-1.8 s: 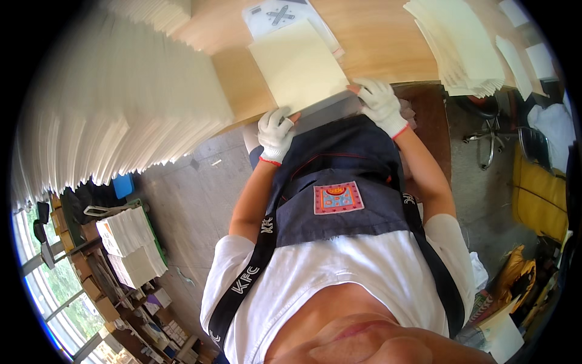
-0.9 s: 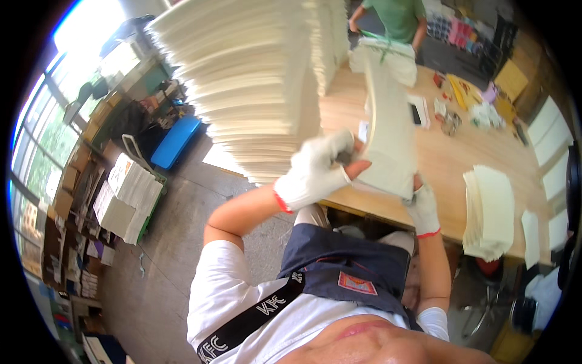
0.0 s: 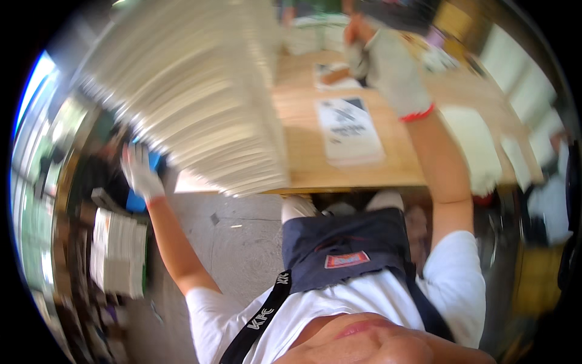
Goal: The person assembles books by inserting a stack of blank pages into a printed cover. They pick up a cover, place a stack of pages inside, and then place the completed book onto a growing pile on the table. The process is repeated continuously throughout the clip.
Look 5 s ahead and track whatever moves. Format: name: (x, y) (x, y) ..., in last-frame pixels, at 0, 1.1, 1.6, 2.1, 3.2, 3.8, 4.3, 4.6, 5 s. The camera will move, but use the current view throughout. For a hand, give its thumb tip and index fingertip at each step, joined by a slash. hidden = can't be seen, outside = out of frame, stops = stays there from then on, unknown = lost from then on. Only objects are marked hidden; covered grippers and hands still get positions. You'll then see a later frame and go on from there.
cream paper stack: (473, 144) (479, 160) (391, 190) (387, 176) (369, 178) (360, 156) (358, 159) stops
clear printed plastic sleeve: (348, 129) (348, 129) (359, 127) (359, 131) (361, 153) (363, 158) (361, 162) stops
left hand: (133, 153)/(132, 143) (343, 164)/(346, 157) (336, 155)/(340, 148) (336, 147)/(343, 143) (370, 211)/(371, 206) (339, 204)/(342, 206) (334, 205)/(336, 209) (332, 204)/(334, 208) (327, 209)/(329, 214)
right hand: (354, 31)/(346, 48) (489, 194)/(489, 192) (426, 199)/(420, 196) (411, 202)/(410, 196) (382, 209)/(375, 207) (351, 206)/(352, 202) (412, 202)/(411, 200) (343, 208)/(342, 202) (435, 216)/(436, 216)

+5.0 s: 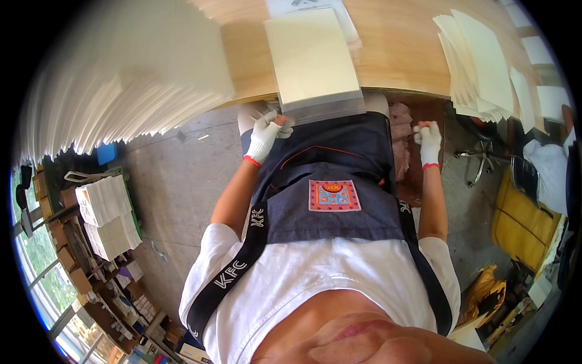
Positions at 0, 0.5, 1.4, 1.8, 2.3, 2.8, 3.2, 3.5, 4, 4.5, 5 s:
cream paper stack: (312, 55) (311, 54) (309, 60) (308, 57) (305, 62) outside hidden hidden hidden hidden hidden
clear printed plastic sleeve: (314, 60) (313, 59) (310, 66) (310, 63) (306, 62) outside hidden hidden hidden hidden hidden
cream paper stack: (483, 59) (483, 59) (483, 59) (483, 59) (483, 59) (483, 59) (483, 59) (483, 59) (486, 63) (483, 72) (435, 72)
left hand: (281, 116)/(285, 121) (283, 111)/(288, 116) (282, 117)/(287, 122) (294, 113)/(292, 109) (274, 97)/(274, 101) (185, 45)/(172, 39) unknown
right hand: (421, 123)/(421, 124) (298, 117)/(297, 111) (433, 104)/(432, 114) (371, 107)/(370, 94) (364, 83)/(370, 86) (360, 16)/(343, 22) unknown

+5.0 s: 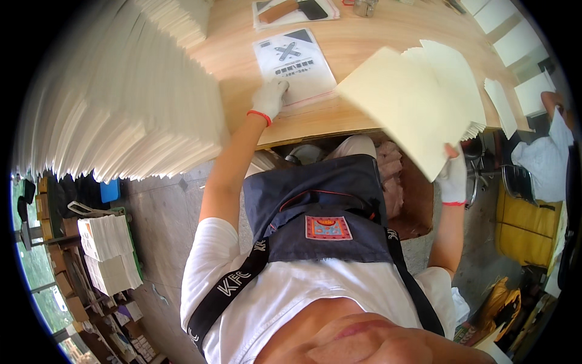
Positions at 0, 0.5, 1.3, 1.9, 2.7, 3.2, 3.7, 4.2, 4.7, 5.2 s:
cream paper stack: (407, 107) (339, 118) (337, 119) (320, 122) (301, 100) (297, 105) (293, 107) (285, 32) hidden hidden
clear printed plastic sleeve: (294, 66) (294, 69) (296, 76) (300, 95) (302, 106) (298, 110) (293, 107) (278, 33) hidden hidden
left hand: (279, 100)/(285, 90) (274, 96)/(280, 90) (301, 101)/(287, 95) (320, 152)/(322, 146) (287, 156)/(292, 157) (284, 157)/(282, 154) (272, 142)/(272, 148) (224, 117)/(202, 110) unknown
right hand: (443, 144)/(441, 127) (373, 143)/(370, 132) (355, 149)/(349, 145) (344, 155)/(339, 152) (304, 157)/(306, 155) (372, 154)/(373, 139) (341, 119)/(348, 120) (338, 58)/(320, 55) unknown

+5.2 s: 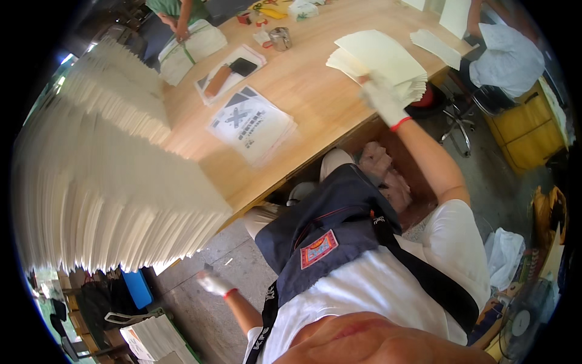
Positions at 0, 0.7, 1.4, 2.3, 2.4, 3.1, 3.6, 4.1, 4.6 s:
cream paper stack: (384, 55) (384, 72) (310, 152) (306, 167) (303, 169) (271, 148) (268, 150) (262, 155) (263, 161)
clear printed plastic sleeve: (252, 125) (252, 125) (239, 128) (256, 143) (256, 144) (271, 150) (267, 155) (262, 160) (264, 165)
left hand: (201, 275)/(195, 275) (267, 196)/(265, 187) (247, 160)/(247, 154) (290, 168)/(293, 158) (291, 171)/(294, 160) (307, 190)/(310, 186) (284, 200)/(287, 200) (282, 203)/(287, 203) (274, 218)/(270, 216)
right hand: (355, 84)/(351, 85) (405, 101)/(400, 101) (343, 144)/(336, 143) (334, 183)/(327, 184) (332, 185)/(326, 186) (309, 167)/(300, 169) (289, 182)/(277, 171) (290, 200)/(290, 195) (388, 164)/(390, 162)

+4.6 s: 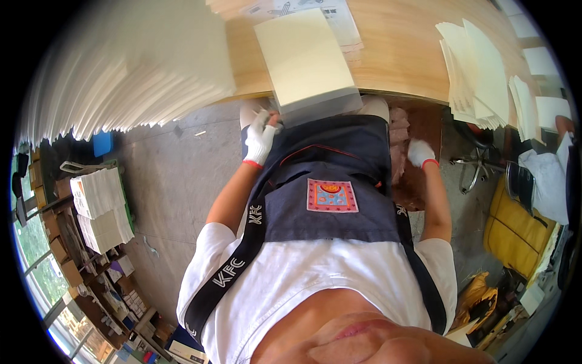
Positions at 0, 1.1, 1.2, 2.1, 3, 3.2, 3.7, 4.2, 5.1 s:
cream paper stack: (304, 57) (299, 9) outside hidden hidden hidden hidden hidden hidden
clear printed plastic sleeve: (306, 64) (297, 8) outside hidden hidden hidden hidden hidden hidden
cream paper stack: (486, 70) (486, 70) (486, 70) (486, 70) (485, 86) (471, 89) (361, 89) (350, 86) (316, 50)
clear printed plastic sleeve: hidden hidden hidden (320, 16) (315, 17) (311, 20) (309, 25) (315, 26) (318, 55)
left hand: (278, 120)/(275, 115) (264, 70)/(239, 65) (159, 47)/(126, 47) (156, 139)/(144, 130) (297, 67)/(302, 57) (290, 62)/(298, 54) (287, 64)/(295, 55) (304, 70)/(289, 56) (307, 106)/(311, 106)
right hand: (412, 146)/(414, 146) (358, 43)/(342, 44) outside (445, 53)/(438, 41) (478, 129)/(478, 127) (478, 132)/(484, 122) (392, 127)/(389, 115) (372, 130)/(365, 120) (330, 104)/(324, 101)

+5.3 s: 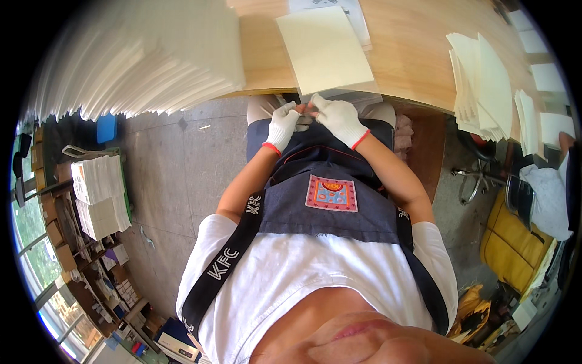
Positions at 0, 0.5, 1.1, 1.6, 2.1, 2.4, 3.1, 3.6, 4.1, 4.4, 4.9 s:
cream paper stack: (325, 51) (322, 56) (318, 58) (307, 1) hidden hidden hidden hidden hidden hidden hidden
clear printed plastic sleeve: (326, 56) (324, 62) (317, 58) (315, 5) hidden hidden hidden hidden hidden hidden hidden
cream paper stack: (495, 83) (495, 83) (495, 83) (495, 83) (495, 83) (495, 83) (495, 83) (493, 88) (488, 95) (494, 94) (376, 98)
left hand: (301, 106)/(305, 109) (286, 113)/(286, 109) (284, 93)/(280, 99) (264, 70)/(250, 57) unknown
right hand: (314, 112)/(318, 106) (423, 151)/(423, 146) (357, 81)/(364, 78) (366, 53)/(357, 57) unknown

